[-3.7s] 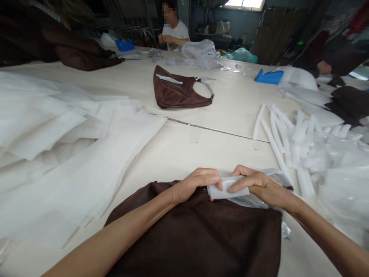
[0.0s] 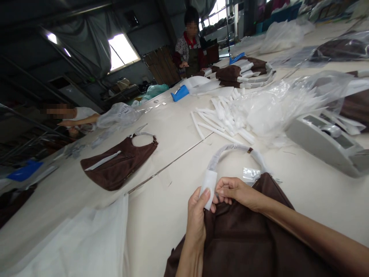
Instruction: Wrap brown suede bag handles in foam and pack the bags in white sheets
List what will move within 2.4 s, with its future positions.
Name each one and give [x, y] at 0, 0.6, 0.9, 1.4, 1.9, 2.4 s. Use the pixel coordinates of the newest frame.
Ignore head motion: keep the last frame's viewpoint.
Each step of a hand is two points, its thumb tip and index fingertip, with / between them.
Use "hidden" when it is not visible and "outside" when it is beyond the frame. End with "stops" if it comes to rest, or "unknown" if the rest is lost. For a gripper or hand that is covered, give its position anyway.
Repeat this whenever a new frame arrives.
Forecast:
brown suede bag: [242, 239] [260, 203] [255, 211] [246, 224] [241, 243] [222, 239]
white foam handle wrap: [209, 189] [212, 188] [215, 187] [211, 184] [199, 182] hidden
left hand: [209, 188]/[214, 197] [213, 188]/[215, 185] unknown
right hand: [216, 192]/[219, 194] [210, 190]/[213, 195] [209, 190]/[212, 191] [219, 171]/[223, 177] [289, 221]/[283, 196] [276, 180]/[267, 169]

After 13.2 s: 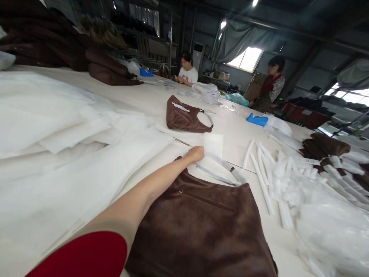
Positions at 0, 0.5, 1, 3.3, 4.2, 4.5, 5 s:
brown suede bag: [202, 227] [198, 227] [210, 205] [214, 210] [200, 200] [198, 200] [215, 209]
small white foam square: [213, 145] [229, 168] stops
left hand: [208, 155]/[205, 152] outside/[193, 268] [212, 234]/[209, 235] [166, 235]/[174, 232] [214, 250]/[215, 251] [217, 255]/[223, 251] [204, 252]/[208, 252]

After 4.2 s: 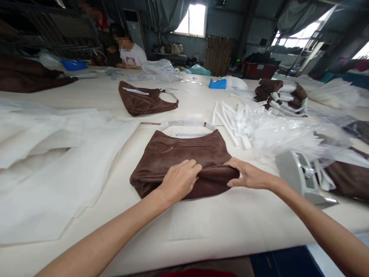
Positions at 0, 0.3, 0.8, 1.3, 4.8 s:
brown suede bag: [184, 163] [185, 164] [195, 168] [194, 168] [190, 159]
left hand: [195, 177]/[195, 177] [198, 180]/[201, 175] [189, 182]/[192, 181] [137, 194]/[151, 194] [189, 179]/[193, 166]
right hand: [229, 182]/[225, 171] [230, 171]/[232, 177] [228, 178]/[217, 172] [232, 184]/[217, 187] [96, 125]/[105, 126]

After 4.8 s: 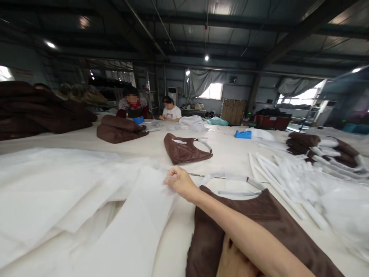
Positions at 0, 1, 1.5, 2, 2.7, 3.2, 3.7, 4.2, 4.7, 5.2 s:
brown suede bag: [259, 235] [254, 250] [251, 240] [263, 265] [282, 254] [292, 246] [268, 233] [271, 236] [272, 242] [275, 249]
long white packing sheet: [138, 227] hidden hidden [320, 257] hidden outside outside outside outside outside
left hand: outside/[268, 249] [250, 253]/[241, 228] outside/[249, 234] outside/[272, 264] outside/[279, 270] [295, 276]/[284, 274] outside/[268, 267] [262, 273]/outside outside outside

